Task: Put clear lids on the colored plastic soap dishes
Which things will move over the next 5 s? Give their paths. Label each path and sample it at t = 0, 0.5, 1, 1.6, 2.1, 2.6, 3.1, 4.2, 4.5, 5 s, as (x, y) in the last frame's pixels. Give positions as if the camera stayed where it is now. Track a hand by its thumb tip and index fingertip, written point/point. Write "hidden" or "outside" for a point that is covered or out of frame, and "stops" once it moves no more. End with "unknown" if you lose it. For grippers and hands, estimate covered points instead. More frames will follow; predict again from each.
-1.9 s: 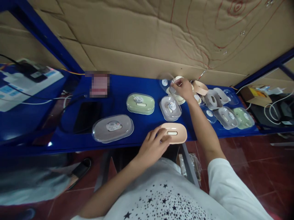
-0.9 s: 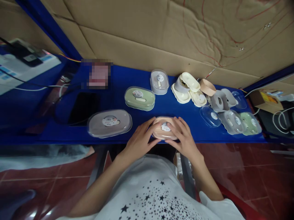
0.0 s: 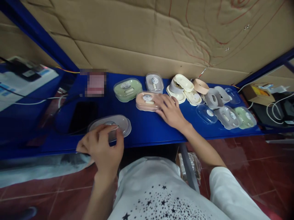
cream soap dish base: (176, 95) (175, 111) (163, 120) hidden hidden hidden hidden hidden hidden hidden
grey slotted soap dish: (176, 87) (176, 87) (173, 104) (162, 126) (161, 130) (159, 132) (159, 132) (159, 129) (177, 109) (169, 88)
clear lid with sticker: (207, 114) (207, 114) (207, 114) (207, 114) (189, 123) (159, 129) (159, 130) (159, 126) (177, 106) (169, 85)
left hand: (119, 132)/(116, 129) (167, 139)/(173, 132) (164, 136)/(171, 131) (157, 138)/(161, 126) (153, 140)/(156, 129) (154, 140)/(155, 120) (154, 140)/(155, 121) (153, 138)/(154, 120) (152, 135)/(154, 122) (152, 136)/(155, 126)
right hand: (159, 109)/(156, 99) (176, 106)/(175, 97) (181, 115)/(175, 109) (173, 136)/(169, 123) (186, 130)/(189, 118) (159, 145)/(155, 132) (160, 143)/(155, 132) (163, 139)/(158, 127) (175, 117)/(179, 105) (194, 112)/(193, 108)

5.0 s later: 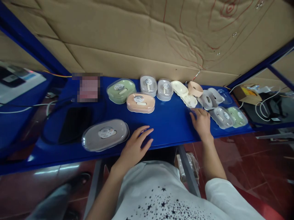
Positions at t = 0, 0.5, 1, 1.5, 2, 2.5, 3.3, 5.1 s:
clear lid with sticker: hidden (154, 131) (153, 128) (147, 121) (147, 121) (142, 121) (162, 124) (156, 118)
cream soap dish base: (189, 100) (190, 100) (180, 120) (181, 121) (175, 131) hidden hidden hidden
peach slotted soap dish: (195, 89) (195, 89) (195, 89) (194, 92) (189, 120) (172, 129) (162, 126) (156, 121)
left hand: (150, 139)/(154, 130) (153, 143)/(156, 137) (146, 126)/(145, 119) (160, 137)/(159, 126) (165, 139)/(169, 137) (154, 135)/(153, 121) (165, 135)/(169, 125) unknown
right hand: (191, 113)/(190, 109) (187, 111)/(187, 104) (188, 130)/(184, 124) (189, 99)/(190, 95) (195, 131)/(191, 124) (177, 140)/(172, 135) (171, 135)/(173, 120) (189, 94)/(187, 87)

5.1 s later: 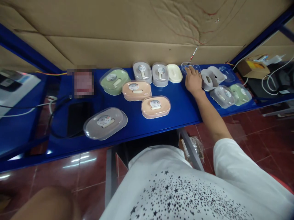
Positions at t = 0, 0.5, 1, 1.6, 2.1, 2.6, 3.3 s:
clear lid with sticker: (156, 105) (156, 105) (156, 105) (147, 105) (147, 104) (147, 104) (157, 99)
peach slotted soap dish: (156, 108) (156, 108) (156, 108) (147, 108) (147, 107) (147, 107) (157, 102)
cream soap dish base: (175, 73) (178, 79) (183, 74) (183, 74) (183, 74) (183, 74) hidden
grey slotted soap dish: (209, 79) (209, 79) (208, 77) (184, 83) (184, 99) (181, 102) (190, 101)
right hand: (187, 75)/(185, 68) (178, 85)/(179, 85) (199, 84)/(203, 78) (188, 76)/(183, 75) (183, 98)/(181, 88) (183, 110)/(176, 101) (191, 112)/(187, 101)

